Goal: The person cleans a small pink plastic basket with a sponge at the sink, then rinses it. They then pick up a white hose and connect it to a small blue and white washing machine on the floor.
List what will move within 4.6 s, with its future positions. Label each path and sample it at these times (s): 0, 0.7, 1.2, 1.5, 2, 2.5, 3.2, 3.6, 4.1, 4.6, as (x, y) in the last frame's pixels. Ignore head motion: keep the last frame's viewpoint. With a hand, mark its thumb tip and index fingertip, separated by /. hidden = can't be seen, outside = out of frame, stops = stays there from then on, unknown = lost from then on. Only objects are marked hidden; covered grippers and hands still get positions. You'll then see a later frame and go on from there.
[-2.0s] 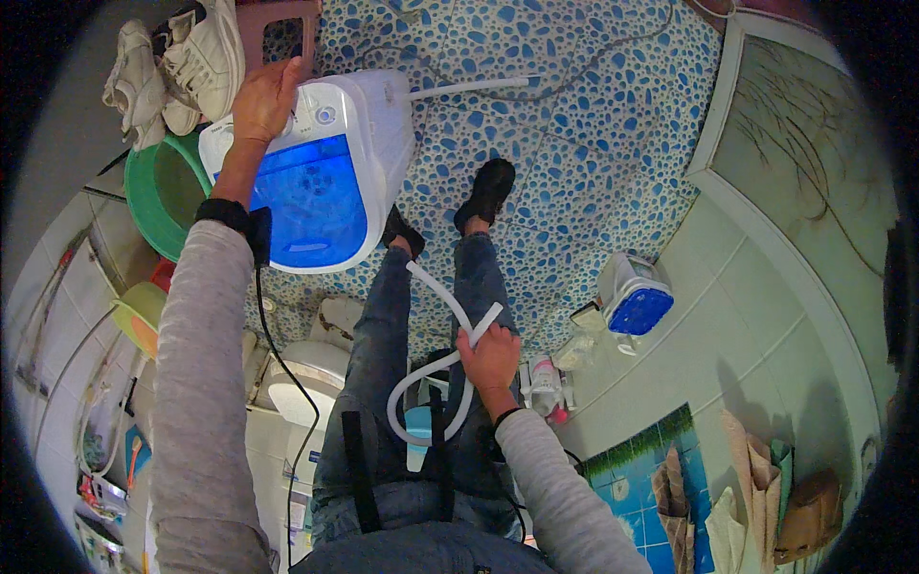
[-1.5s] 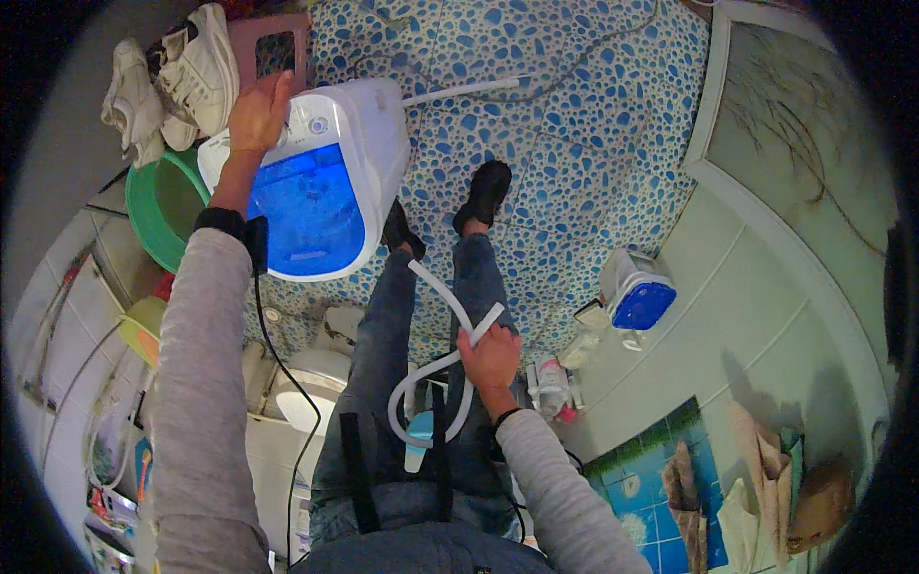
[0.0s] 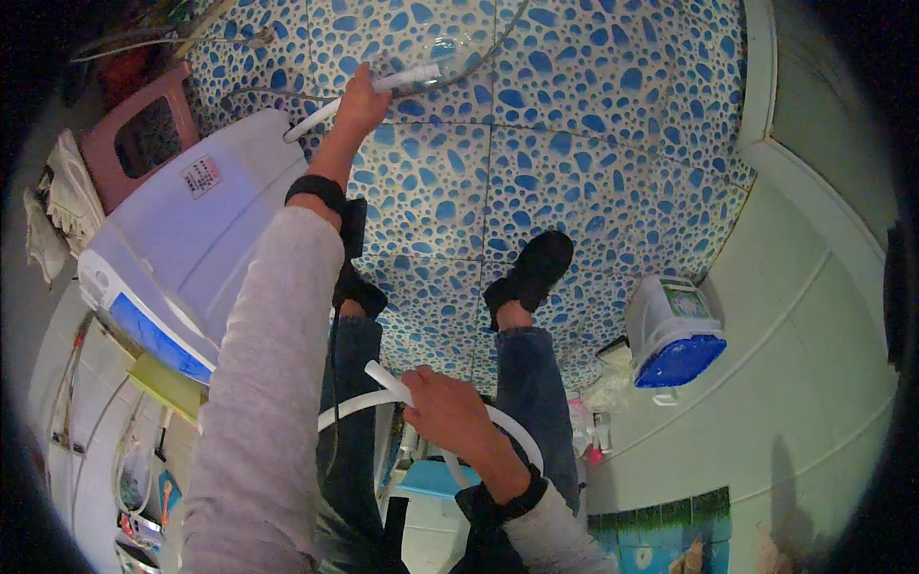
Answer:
looped white hose: (467, 409) (464, 407) (461, 400) (461, 399) (450, 394) (455, 386) (447, 385) (415, 354) (381, 349) (387, 352)
short white drain hose: (362, 92) (368, 135) (368, 94) (368, 94) (368, 94) (368, 94) (362, 98) (356, 94) stops
grey power cord: (459, 77) (459, 77) outside (442, 15) (459, 16) outside outside stops
left hand: (392, 85)/(367, 58) (366, 102)/(367, 114) (263, 25)/(273, 21) (305, 22)/(317, 23) (313, 7)/(328, 11) (250, 20)/(242, 22) (384, 113)/(387, 89) (275, 221)/(277, 167) (113, 325)/(99, 312) (153, 314)/(135, 316)
right hand: (409, 410)/(408, 383) (398, 411)/(398, 386) (391, 400)/(393, 375) (390, 403)/(391, 375) (376, 396)/(379, 369) (378, 390)/(382, 362) (392, 402)/(384, 369) (376, 369)/(373, 336) (355, 366)/(347, 339) (363, 371)/(353, 341)

